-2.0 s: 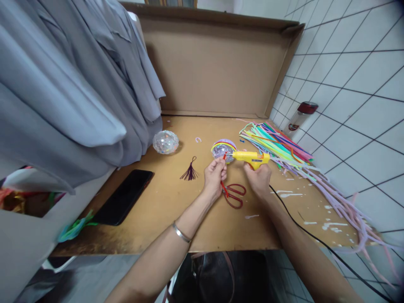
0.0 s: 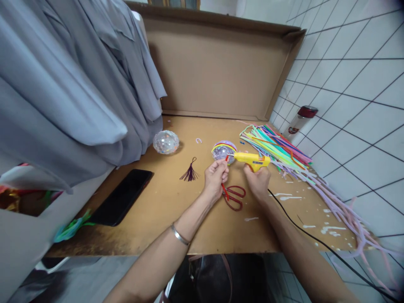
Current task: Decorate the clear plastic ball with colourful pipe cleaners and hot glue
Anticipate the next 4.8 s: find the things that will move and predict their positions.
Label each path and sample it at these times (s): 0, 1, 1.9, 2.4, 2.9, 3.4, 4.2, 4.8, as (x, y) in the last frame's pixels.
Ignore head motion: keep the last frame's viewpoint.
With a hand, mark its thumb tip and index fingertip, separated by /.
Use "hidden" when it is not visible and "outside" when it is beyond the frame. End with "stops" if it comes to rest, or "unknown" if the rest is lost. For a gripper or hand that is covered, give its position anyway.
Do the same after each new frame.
yellow hot glue gun: (254, 160) (257, 161) (257, 161) (256, 161) (253, 164) (240, 171) (243, 170) (254, 162)
red pipe cleaner: (223, 173) (223, 173) (223, 174) (222, 172) (215, 173) (202, 167) (205, 171) (219, 176)
left hand: (231, 159)/(226, 163) (230, 160)/(225, 163) (230, 161)/(226, 163) (230, 159)/(225, 163) (219, 154)/(216, 157) (203, 146)/(201, 150) (209, 149)/(207, 151) (229, 159)/(226, 161)
right hand: (247, 164)/(247, 171) (249, 165)/(249, 172) (249, 165)/(248, 171) (248, 165)/(248, 172) (244, 168)/(244, 172) (235, 179)/(234, 180) (237, 176)/(237, 178) (246, 166)/(247, 170)

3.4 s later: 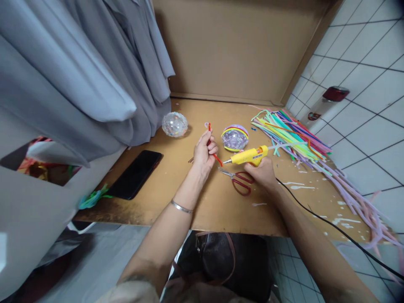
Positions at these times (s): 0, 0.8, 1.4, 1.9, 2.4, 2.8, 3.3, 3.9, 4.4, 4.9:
yellow hot glue gun: (252, 156) (255, 155) (266, 147) (267, 147) (267, 147) (266, 146) (266, 146) (278, 150) (270, 150) (281, 155)
red pipe cleaner: (211, 151) (215, 154) (229, 160) (229, 159) (229, 159) (229, 159) (229, 159) (228, 155) (240, 148) (246, 152)
left hand: (213, 129)/(211, 132) (219, 132)/(218, 134) (240, 143)/(237, 145) (240, 143)/(238, 145) (239, 144)/(237, 145) (239, 144)/(237, 145) (241, 143)/(237, 145) (236, 144)/(235, 147) (243, 150)/(239, 150) (242, 156)/(244, 159)
right hand: (245, 164)/(244, 165) (247, 162)/(246, 164) (258, 152)/(257, 157) (260, 152)/(259, 156) (258, 152)/(258, 156) (258, 153)/(258, 157) (258, 152)/(257, 156) (275, 154)/(281, 155) (271, 152)/(269, 152) (248, 156)/(246, 159)

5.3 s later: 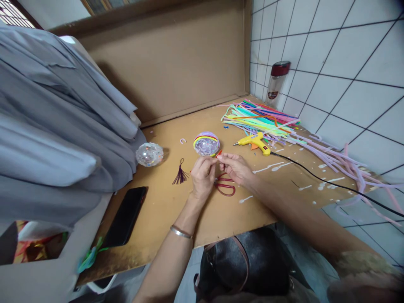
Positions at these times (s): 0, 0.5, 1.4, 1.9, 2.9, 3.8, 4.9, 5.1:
red pipe cleaner: (216, 156) (210, 156) (193, 137) (197, 143) stops
left hand: (215, 162)/(219, 164) (225, 161)/(222, 158) (207, 140)/(205, 140) (212, 145)/(207, 146) (208, 145)/(202, 142) stops
right hand: (216, 157)/(219, 159) (222, 150)/(226, 153) (227, 127)/(225, 129) (216, 132)/(214, 134) (215, 148)/(213, 137) stops

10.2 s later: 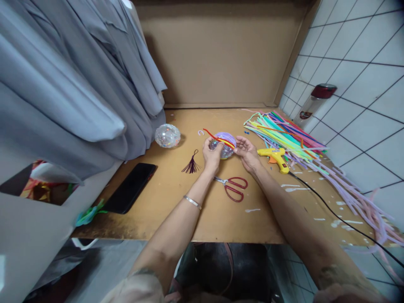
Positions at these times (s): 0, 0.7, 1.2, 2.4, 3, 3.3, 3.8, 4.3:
left hand: (223, 142)/(217, 138) (223, 141)/(218, 137) (222, 142)/(218, 138) (218, 144)/(222, 132) (215, 141)/(219, 139) (217, 140)/(217, 142) (218, 141)/(216, 143) (217, 141)/(215, 140)
right hand: (232, 150)/(237, 139) (232, 150)/(234, 138) (230, 155)/(224, 137) (235, 157)/(223, 144) stops

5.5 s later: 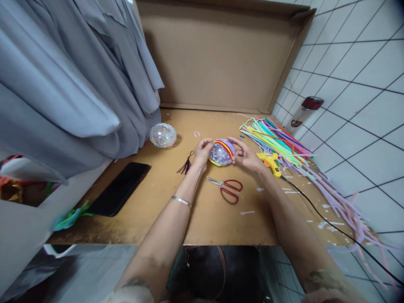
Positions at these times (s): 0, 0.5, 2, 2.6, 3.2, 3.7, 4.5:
red pipe cleaner: (223, 143) (225, 141) (223, 136) (224, 137) (228, 140) (232, 142) (230, 144)
left hand: (214, 143)/(211, 142) (214, 143)/(209, 142) (217, 141)/(220, 141) (215, 144)/(219, 141) (217, 145)/(220, 143) (219, 148)/(223, 145) (220, 149)/(223, 146)
right hand: (231, 159)/(225, 140) (228, 160)/(226, 141) (222, 158)/(222, 141) (225, 153)/(225, 140) (238, 140)/(237, 137) (240, 139)/(239, 141) (241, 138)/(241, 142)

